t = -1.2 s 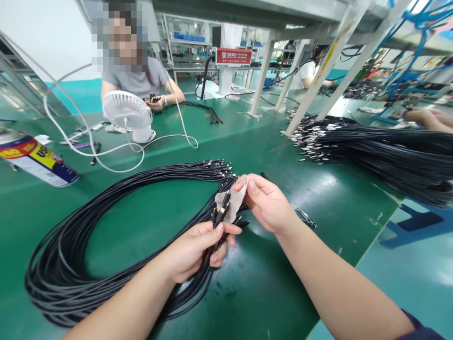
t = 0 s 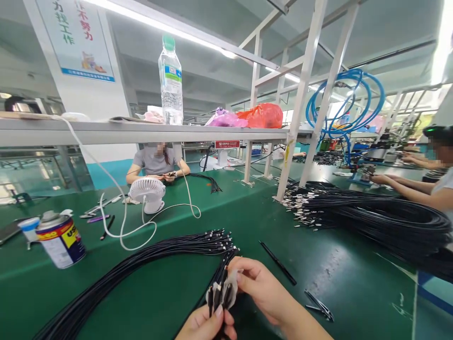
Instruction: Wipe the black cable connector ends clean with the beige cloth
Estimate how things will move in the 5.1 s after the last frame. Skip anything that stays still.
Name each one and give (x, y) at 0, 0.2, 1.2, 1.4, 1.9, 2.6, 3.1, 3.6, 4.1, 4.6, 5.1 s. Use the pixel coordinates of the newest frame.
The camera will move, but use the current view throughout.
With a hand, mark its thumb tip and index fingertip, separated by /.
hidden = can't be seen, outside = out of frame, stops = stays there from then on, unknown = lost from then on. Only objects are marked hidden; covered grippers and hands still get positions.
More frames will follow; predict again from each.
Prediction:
beige cloth: (229, 286) (228, 288) (237, 291) (234, 289) (233, 278) (234, 277) (232, 300) (235, 301) (234, 299) (234, 296) (233, 294)
right hand: (232, 278)/(232, 282) (237, 277)/(235, 291) (224, 308)/(233, 310) (231, 277)/(233, 291) (236, 266)/(235, 275) (239, 266)/(242, 272) (237, 315)/(240, 316) (228, 303)/(232, 304) (223, 301)/(227, 317) (226, 304)/(230, 305) (233, 300)/(227, 306)

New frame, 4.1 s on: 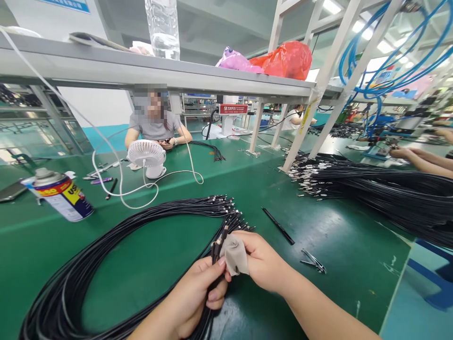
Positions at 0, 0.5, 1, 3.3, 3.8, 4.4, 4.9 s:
beige cloth: (234, 254) (234, 251) (234, 249) (228, 261) (227, 261) (229, 262) (229, 265)
right hand: (224, 255)/(228, 267) (227, 257)/(230, 258) (233, 253)/(227, 258) unknown

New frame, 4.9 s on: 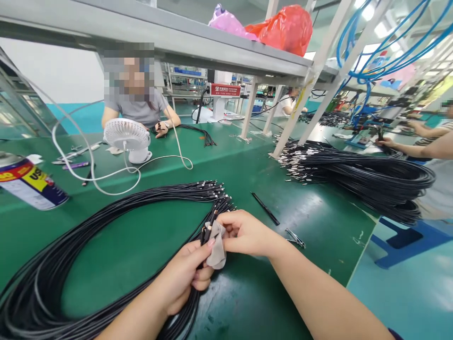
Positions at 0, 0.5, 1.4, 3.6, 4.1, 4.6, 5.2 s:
beige cloth: (217, 246) (216, 241) (219, 241) (213, 228) (209, 234) (220, 239) (224, 234)
left hand: (216, 238)/(207, 258) (215, 234)/(216, 254) (216, 233)/(209, 253) unknown
right hand: (217, 247)/(218, 242) (217, 241)/(214, 238) (224, 241)/(221, 241) (218, 252)/(210, 228) (214, 239)/(209, 239) (212, 244)/(213, 238) (218, 240)/(219, 236)

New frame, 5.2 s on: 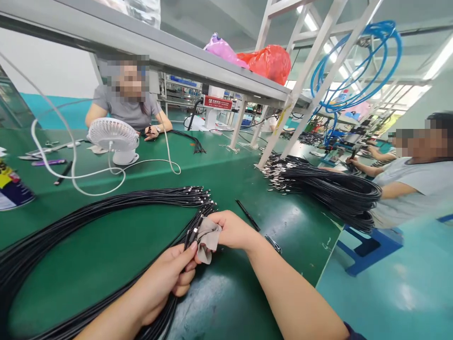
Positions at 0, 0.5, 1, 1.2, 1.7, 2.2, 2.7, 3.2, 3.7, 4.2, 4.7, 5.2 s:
beige cloth: (207, 240) (210, 233) (208, 230) (209, 234) (222, 206) (220, 211) (218, 214) (216, 221) (199, 226) (209, 231) (211, 231) (217, 229)
bunch of black cables: (191, 239) (189, 240) (184, 242) (186, 240) (185, 245) (186, 242) (186, 242) (185, 244) (194, 249) (199, 251) (196, 250) (194, 252)
left hand: (199, 241)/(192, 263) (200, 243)/(200, 257) (193, 237)/(196, 232) (194, 239)/(199, 241) (191, 235)/(189, 246) (198, 246)/(184, 250) (199, 249)/(181, 252) (201, 248)/(183, 252) (207, 246)/(203, 250) (211, 255)/(208, 262) (204, 247)/(203, 246) (200, 244)/(204, 240)
right hand: (200, 246)/(201, 241) (200, 235)/(200, 236) (214, 230)/(203, 236) (218, 230)/(211, 237) (225, 203)/(218, 206) (225, 199)/(218, 203) (222, 204)/(219, 210) (215, 213)/(211, 217) (202, 219)/(189, 217) (207, 233)/(196, 236) (205, 235)/(204, 234) (210, 231)/(215, 230)

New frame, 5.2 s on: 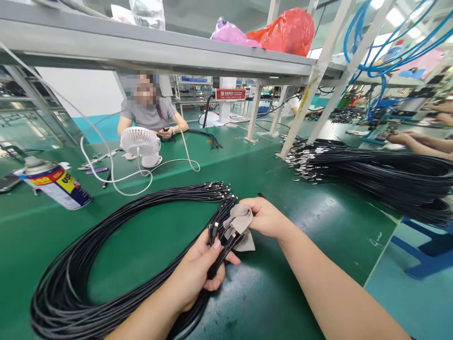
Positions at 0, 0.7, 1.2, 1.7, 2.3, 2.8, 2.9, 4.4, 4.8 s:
beige cloth: (240, 223) (240, 216) (244, 207) (228, 227) (230, 234) (231, 236) (230, 235) (224, 231) (227, 237)
left hand: (224, 238)/(228, 234) (228, 247)/(224, 253) (223, 237)/(225, 250) (230, 240)/(232, 253) (233, 243)/(234, 256) (233, 242)/(234, 252) (233, 241)/(234, 252) (233, 244)/(237, 255) (232, 244)/(237, 256)
right hand: (232, 225)/(237, 224) (237, 216)/(233, 222) (247, 206)/(242, 212) (235, 230)/(233, 237) (233, 232)/(236, 237) (234, 235)/(236, 240) (234, 235)/(234, 240) (230, 232)/(228, 240) (235, 237)/(232, 242)

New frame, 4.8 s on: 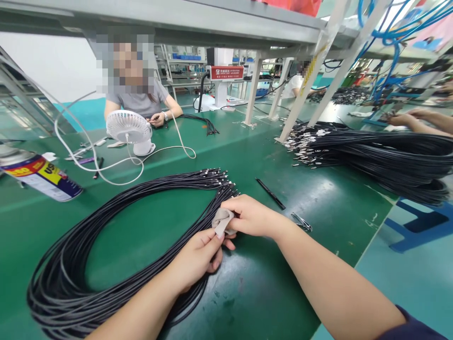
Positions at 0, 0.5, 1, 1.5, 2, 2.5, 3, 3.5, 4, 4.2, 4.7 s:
beige cloth: (223, 222) (221, 216) (223, 222) (224, 224) (225, 224) (221, 221) (232, 203) (235, 202) (229, 208) (233, 209) (230, 229)
bunch of black cables: (217, 236) (215, 236) (218, 245) (217, 246) (217, 246) (216, 235) (227, 227) (227, 229) (226, 229) (225, 228) (220, 236)
left hand: (228, 229)/(234, 240) (226, 224)/(232, 238) (227, 227)/(233, 244) (225, 225)/(232, 247) (223, 226)/(228, 235) (227, 227)/(228, 229) (230, 231)/(223, 240) (231, 233)/(221, 241) (230, 232)/(222, 240) (229, 231)/(221, 240) (231, 233)/(228, 236)
right hand: (231, 222)/(228, 227) (229, 217)/(228, 221) (226, 226)/(229, 232) (227, 227)/(230, 232) (228, 226)/(231, 233) (224, 224)/(229, 228) (230, 203)/(233, 210) (230, 205)/(235, 211) (232, 211)/(226, 213) (232, 208)/(229, 211) (235, 231)/(228, 231)

